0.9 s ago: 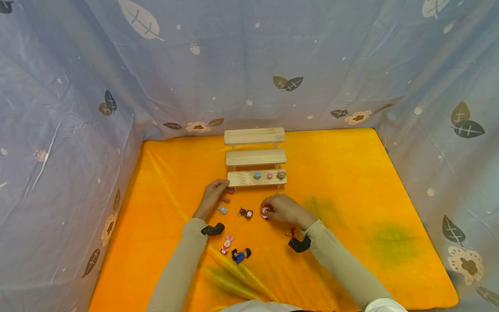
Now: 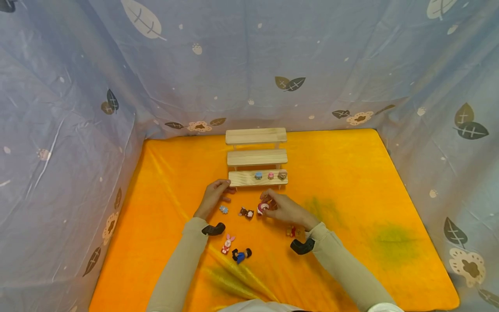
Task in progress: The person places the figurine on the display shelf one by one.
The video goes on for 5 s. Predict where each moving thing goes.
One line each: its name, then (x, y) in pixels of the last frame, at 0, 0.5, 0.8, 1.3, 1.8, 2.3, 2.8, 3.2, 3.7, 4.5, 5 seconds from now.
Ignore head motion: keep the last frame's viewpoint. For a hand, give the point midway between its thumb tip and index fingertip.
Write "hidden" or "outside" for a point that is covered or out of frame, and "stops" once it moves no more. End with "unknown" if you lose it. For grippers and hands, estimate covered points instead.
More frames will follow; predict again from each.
pink and white bear figurine: (263, 209) (262, 206) (265, 200) (263, 199) (261, 195) (258, 184) (257, 171) (251, 166) (246, 163) (242, 169) (242, 172)
right hand: (262, 207) (264, 207) (263, 202) (261, 201) (260, 196) (259, 181) (258, 168) (252, 163) (247, 161) (241, 169) (241, 171)

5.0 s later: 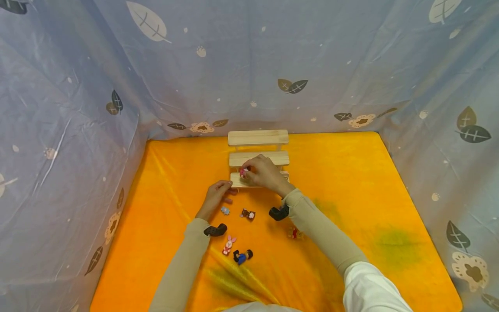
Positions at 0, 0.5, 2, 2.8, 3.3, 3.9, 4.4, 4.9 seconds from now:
right hand: (243, 172) (242, 176) (242, 176) (241, 171) (242, 186) (245, 199) (243, 210) (241, 214)

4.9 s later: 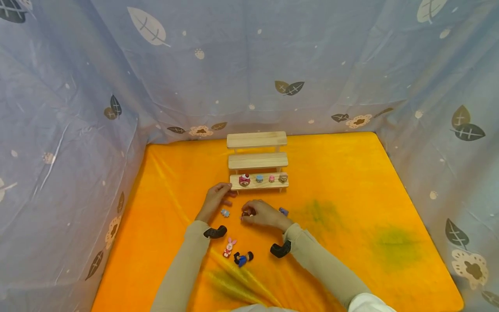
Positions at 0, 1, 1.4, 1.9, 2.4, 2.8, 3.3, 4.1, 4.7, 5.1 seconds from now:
brown animal figurine: (248, 213) (247, 214) (247, 214) (247, 211) (248, 210) (247, 209) (247, 207) (246, 204) (248, 203) (249, 200)
right hand: (241, 216) (242, 217) (243, 215) (244, 212) (245, 209) (244, 208) (244, 205) (245, 200) (245, 199) (247, 196)

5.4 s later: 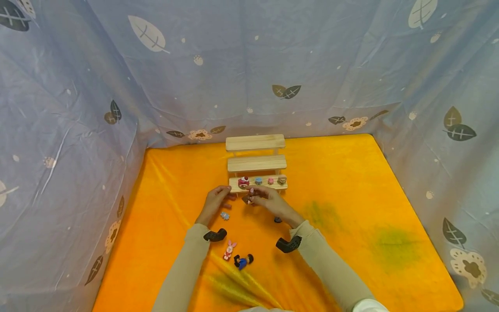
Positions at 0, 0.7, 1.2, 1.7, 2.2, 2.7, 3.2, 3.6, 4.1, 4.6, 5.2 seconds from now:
brown animal figurine: (249, 197) (252, 179) (263, 161) (267, 152) (274, 145) (276, 143) (277, 145) (277, 150) (277, 155) stops
right hand: (249, 193) (255, 176) (263, 158) (268, 149) (273, 143) (276, 140) (278, 142) (277, 148) (277, 152) stops

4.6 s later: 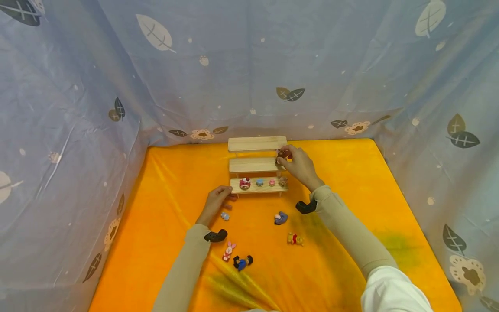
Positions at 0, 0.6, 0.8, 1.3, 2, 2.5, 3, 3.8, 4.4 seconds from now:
right hand: (280, 155) (279, 155) (279, 157) (280, 155) (278, 152) (277, 165) (276, 183) (278, 206) (276, 214)

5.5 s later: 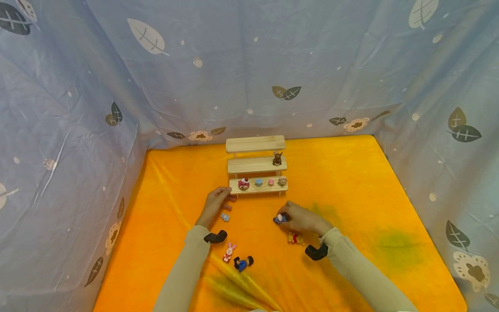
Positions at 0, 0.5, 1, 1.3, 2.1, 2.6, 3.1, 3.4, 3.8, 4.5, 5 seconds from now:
gray-blue donkey figurine: (281, 218) (282, 209) (283, 205) (280, 205) (275, 203) (272, 198) (269, 187) (269, 178) (269, 163) (268, 149) (265, 144)
right hand: (280, 221) (278, 213) (279, 209) (276, 208) (272, 203) (268, 198) (269, 185) (270, 178) (270, 161) (269, 146) (265, 142)

